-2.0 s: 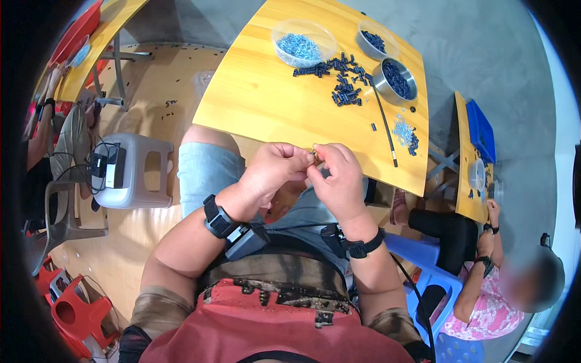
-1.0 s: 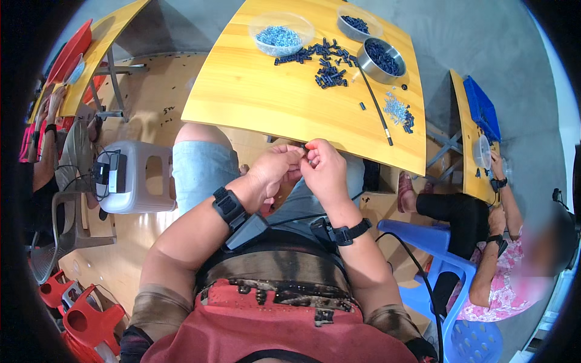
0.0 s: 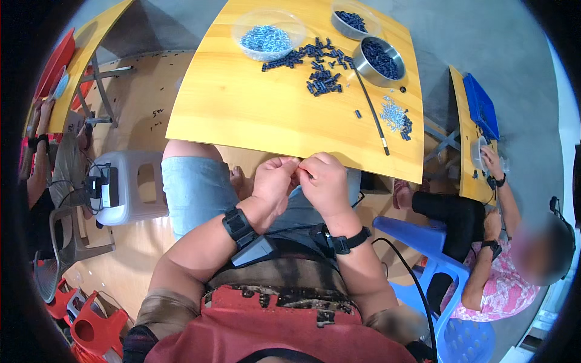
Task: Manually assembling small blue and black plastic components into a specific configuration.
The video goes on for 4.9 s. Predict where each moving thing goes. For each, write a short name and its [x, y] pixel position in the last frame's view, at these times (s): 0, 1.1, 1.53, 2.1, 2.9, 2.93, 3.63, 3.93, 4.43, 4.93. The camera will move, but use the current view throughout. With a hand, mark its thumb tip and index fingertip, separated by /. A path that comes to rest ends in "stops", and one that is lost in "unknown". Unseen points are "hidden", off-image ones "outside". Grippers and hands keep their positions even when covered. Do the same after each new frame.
short dark plastic tube: [358, 113] [358, 113] [358, 113] [336, 120] [296, 133] [297, 133] [302, 138] [297, 137] [300, 138] [294, 127]
left hand: [294, 160]/[297, 164] [310, 171]/[315, 178] [303, 159]/[307, 167] [287, 145]/[293, 152] [282, 129]/[286, 128] [281, 129]/[286, 128] [287, 137]/[290, 134] [289, 140]/[291, 132] [296, 146]/[296, 127] [296, 132]/[299, 129]
right hand: [299, 170]/[304, 171] [379, 174]/[379, 172] [364, 195]/[365, 193] [355, 117]/[359, 113] [298, 139]/[300, 129] [299, 139]/[300, 130] [305, 146]/[307, 135] [301, 146]/[307, 139] [301, 150]/[302, 137] [302, 140]/[306, 124]

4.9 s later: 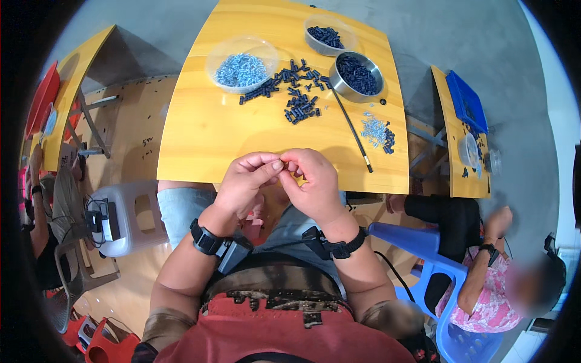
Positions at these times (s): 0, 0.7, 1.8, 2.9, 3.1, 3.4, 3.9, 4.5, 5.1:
short dark plastic tube: [274, 160] [268, 144] [282, 165] [282, 168] [283, 168] [281, 164] [274, 156] [266, 147] [260, 139]
tiny light blue plastic insert: hidden hidden [285, 165] [287, 168] [286, 167] [285, 164] [277, 156] [269, 148] [264, 139]
left hand: [276, 166]/[279, 162] [264, 152]/[266, 150] [278, 172]/[280, 167] [280, 177]/[280, 172] [279, 175]/[280, 170] [279, 172]/[280, 170] [278, 167]/[282, 167] [265, 152]/[267, 154] [259, 146]/[261, 144]
right hand: [283, 174]/[284, 159] [329, 111]/[331, 113] [291, 169]/[289, 162] [290, 173]/[288, 163] [291, 173]/[290, 162] [287, 175]/[285, 161] [284, 176]/[285, 166] [313, 147]/[316, 140] [294, 114]/[293, 113]

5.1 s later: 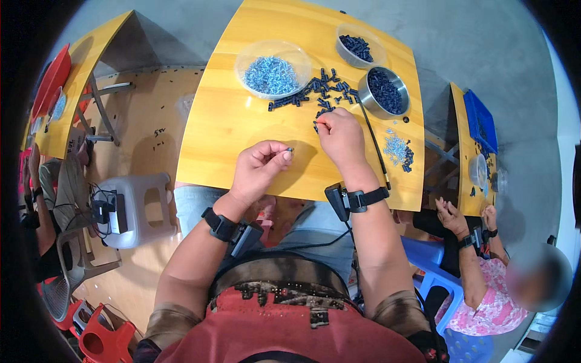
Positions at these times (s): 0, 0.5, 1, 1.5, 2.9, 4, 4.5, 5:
short dark plastic tube: [289, 150] [288, 150] [296, 157] [298, 175] [313, 201] [310, 207] [308, 191] hidden
tiny light blue plastic insert: [291, 150] [291, 149] [298, 157] [300, 174] hidden hidden hidden hidden
small dark plastic piece: hidden hidden [303, 173] [306, 187] [318, 200] [315, 206] [310, 191] hidden
left hand: [286, 157]/[288, 154] [284, 156]/[286, 153] [290, 161]/[292, 159] [296, 182]/[296, 180] [307, 210]/[310, 206] [304, 216]/[302, 208] [303, 199]/[306, 202] [300, 193]/[306, 201]
right hand: [321, 126]/[320, 125] [322, 128]/[323, 128] [302, 179]/[304, 175] [305, 191]/[307, 186] [322, 205]/[321, 197] [321, 211]/[321, 204] [305, 212]/[309, 191] [306, 205]/[306, 189]

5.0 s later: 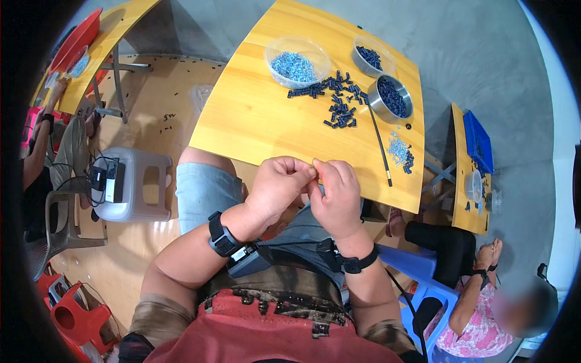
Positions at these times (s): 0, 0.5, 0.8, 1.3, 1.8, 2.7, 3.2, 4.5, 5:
short dark plastic tube: [328, 123] [328, 123] [328, 123] [328, 123] [328, 123] [328, 123] [327, 125] [325, 148] [326, 151]
left hand: [311, 167]/[315, 177] [310, 179]/[314, 187] [311, 181]/[314, 188] [309, 183]/[312, 191] [312, 182]/[313, 187] [304, 165]/[307, 169] [293, 152]/[295, 155] [319, 151]/[321, 135] [316, 150]/[320, 150]
right hand: [314, 181]/[317, 164] [315, 188]/[319, 173] [312, 193]/[314, 178] [312, 195]/[313, 177] [369, 212]/[373, 208] [357, 224]/[362, 224] [332, 132]/[333, 128] [325, 159]/[330, 146] [325, 162]/[330, 149]

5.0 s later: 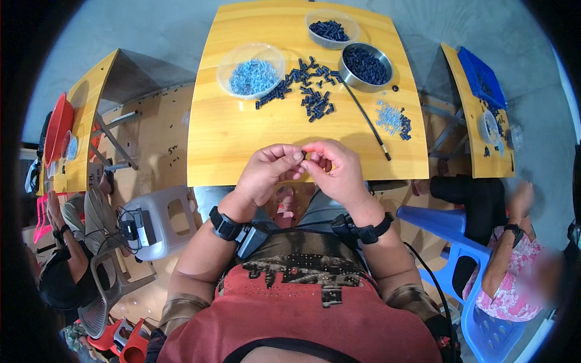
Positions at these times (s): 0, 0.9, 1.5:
short dark plastic tube: [304, 154] [285, 134] [277, 137]
left hand: [294, 156]/[300, 152] [279, 139]/[281, 141] [273, 143]/[276, 141]
right hand: [306, 165]/[306, 152] [368, 110]/[370, 106] [329, 92]/[329, 90]

